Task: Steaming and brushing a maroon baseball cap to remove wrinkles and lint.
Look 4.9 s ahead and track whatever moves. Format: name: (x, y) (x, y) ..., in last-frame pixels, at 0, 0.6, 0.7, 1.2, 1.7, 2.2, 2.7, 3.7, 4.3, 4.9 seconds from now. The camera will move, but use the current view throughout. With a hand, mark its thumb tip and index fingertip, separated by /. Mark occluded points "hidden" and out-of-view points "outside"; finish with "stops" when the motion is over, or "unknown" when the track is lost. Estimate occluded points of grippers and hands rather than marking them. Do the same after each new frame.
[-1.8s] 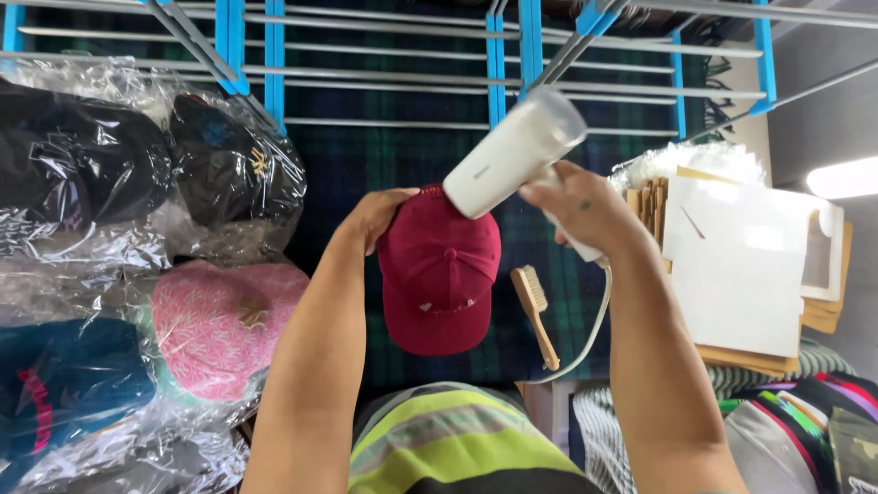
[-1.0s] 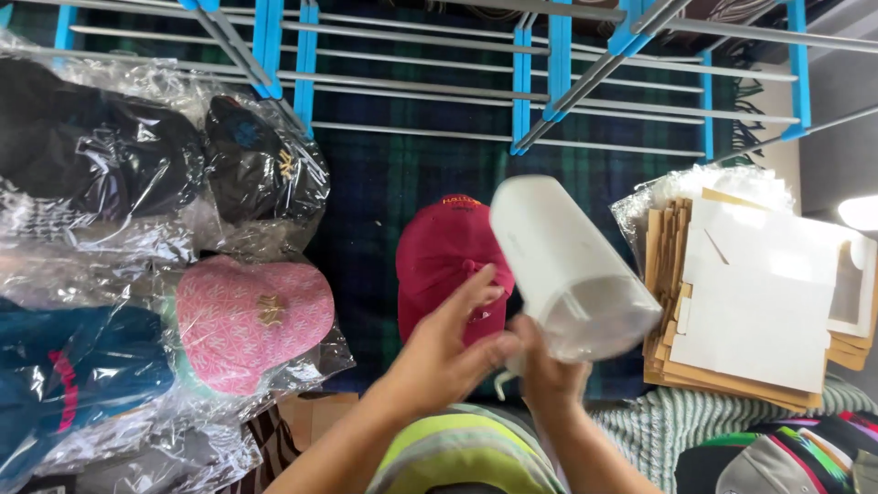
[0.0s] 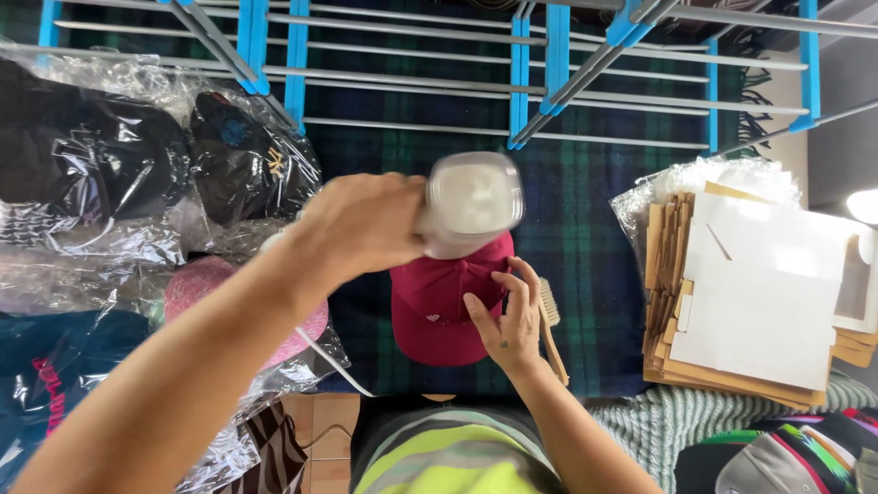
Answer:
white handheld garment steamer: (468, 206) (480, 192) (492, 169) (378, 165) (352, 200) (361, 174) (446, 138) (344, 252) (337, 282) (420, 237)
left hand: (421, 238)/(414, 210) (438, 232)/(423, 196) (448, 202)/(430, 180) (375, 202)/(341, 203) (342, 227)/(330, 232) (349, 208)/(332, 202) (426, 169)/(412, 164) (352, 282)/(350, 286) (344, 309)/(341, 314) (400, 287)/(363, 260)
right hand: (468, 295)/(497, 277) (469, 298)/(497, 277) (469, 289)/(496, 275) (478, 270)/(498, 232) (480, 237)/(491, 205) (478, 224)/(482, 203) (493, 212)/(477, 203) (479, 217)/(470, 202) (481, 215)/(471, 201) (490, 213)/(478, 199)

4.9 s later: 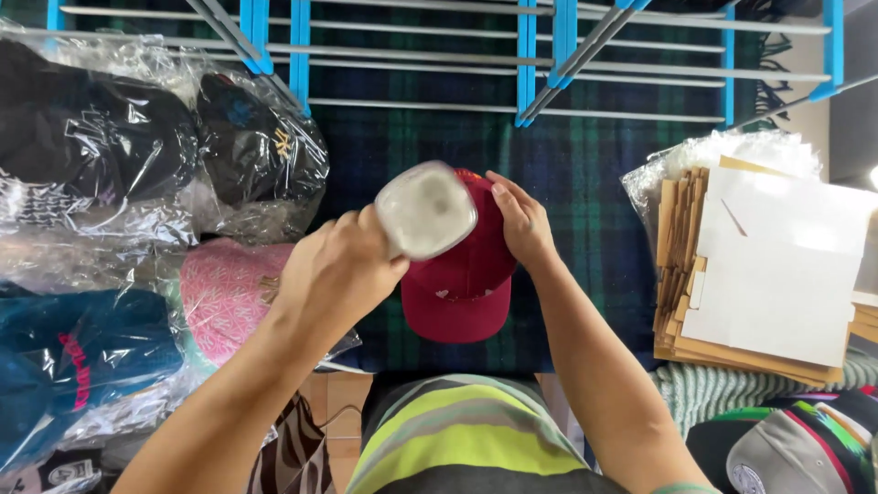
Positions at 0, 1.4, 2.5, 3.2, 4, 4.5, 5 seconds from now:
white handheld garment steamer: (425, 211) (344, 250) (330, 224) (542, 200) (499, 109) (573, 246) (577, 274)
left hand: (406, 261)/(369, 234) (354, 301)/(351, 293) (332, 262)/(324, 265) (405, 212)/(402, 194) (414, 221)/(410, 197) (412, 218)/(410, 195) (408, 216)/(406, 195)
right hand: (495, 187)/(483, 175) (495, 184)/(482, 174) (504, 221)/(502, 209) (564, 252)/(573, 221) (537, 151)/(539, 117) (576, 286)/(571, 278) (564, 322)/(575, 323)

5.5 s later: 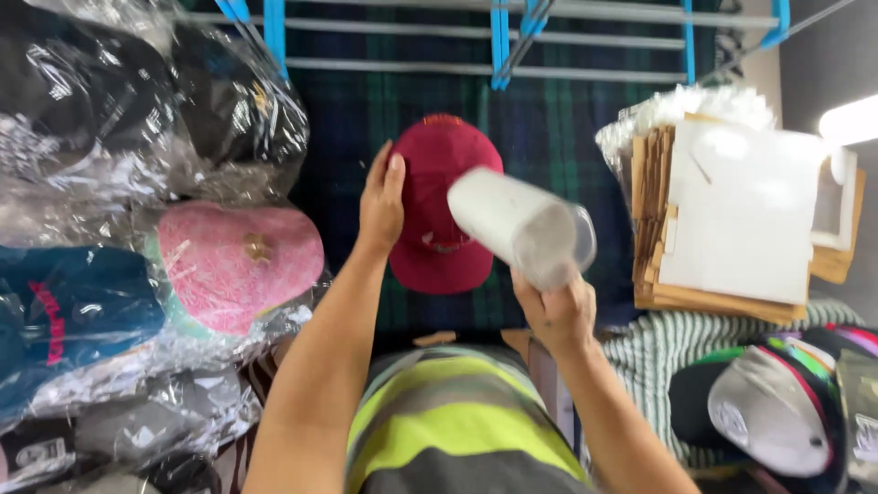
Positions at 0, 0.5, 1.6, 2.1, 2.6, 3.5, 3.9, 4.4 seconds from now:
white handheld garment steamer: (519, 226) (534, 258) (390, 271) (502, 279) (528, 260) (490, 280) (557, 252) (505, 186)
left hand: (395, 156)/(390, 145) (369, 189)/(357, 184) (350, 252)/(393, 256) (390, 248)/(404, 245) (389, 249)/(401, 248) (390, 250)/(403, 249) (378, 250)/(379, 242) (422, 151)/(429, 129)
right hand: (518, 268)/(539, 277) (545, 291)/(564, 286) (429, 304)/(428, 264) (539, 293)/(534, 263) (555, 292)/(563, 261) (527, 303)/(534, 273) (559, 286)/(561, 285) (500, 233)/(535, 231)

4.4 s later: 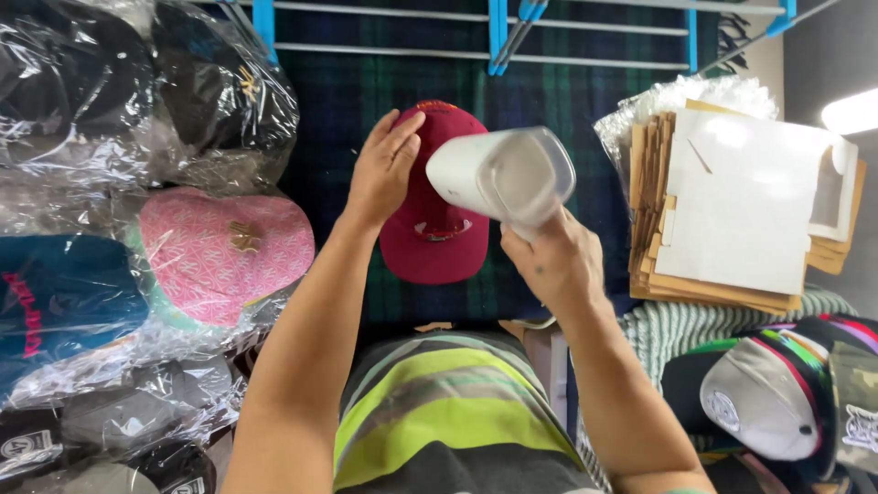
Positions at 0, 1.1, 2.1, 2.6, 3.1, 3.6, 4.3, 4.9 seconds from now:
white handheld garment steamer: (501, 174) (541, 235) (555, 244) (544, 206) (494, 220) (399, 223) (433, 84) (362, 138)
left hand: (416, 137)/(423, 114) (414, 135)/(420, 113) (429, 128)/(419, 103) (412, 105)/(417, 109) (511, 301)/(485, 240) (401, 254)/(386, 243) (432, 140)/(384, 137) (371, 199)/(337, 185)
right hand: (495, 224)/(531, 221) (520, 230)/(545, 227) (523, 259)/(526, 280) (536, 242)/(536, 243) (452, 265)/(461, 250) (460, 137)/(453, 115) (462, 128)/(453, 111) (464, 114)/(457, 110)

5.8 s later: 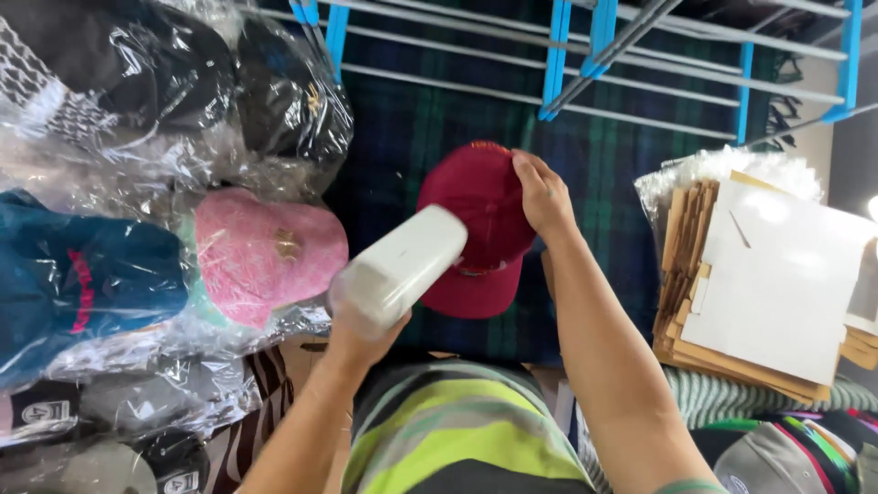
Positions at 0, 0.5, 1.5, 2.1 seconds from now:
white handheld garment steamer: (398, 270) (387, 278) (368, 192) (509, 127)
left hand: (398, 303)/(383, 287) (415, 296)/(420, 304) (371, 216)/(362, 234) (484, 172)/(449, 147)
right hand: (519, 160)/(513, 154) (522, 161)/(514, 154) (519, 158)/(510, 153) (540, 159)/(516, 160)

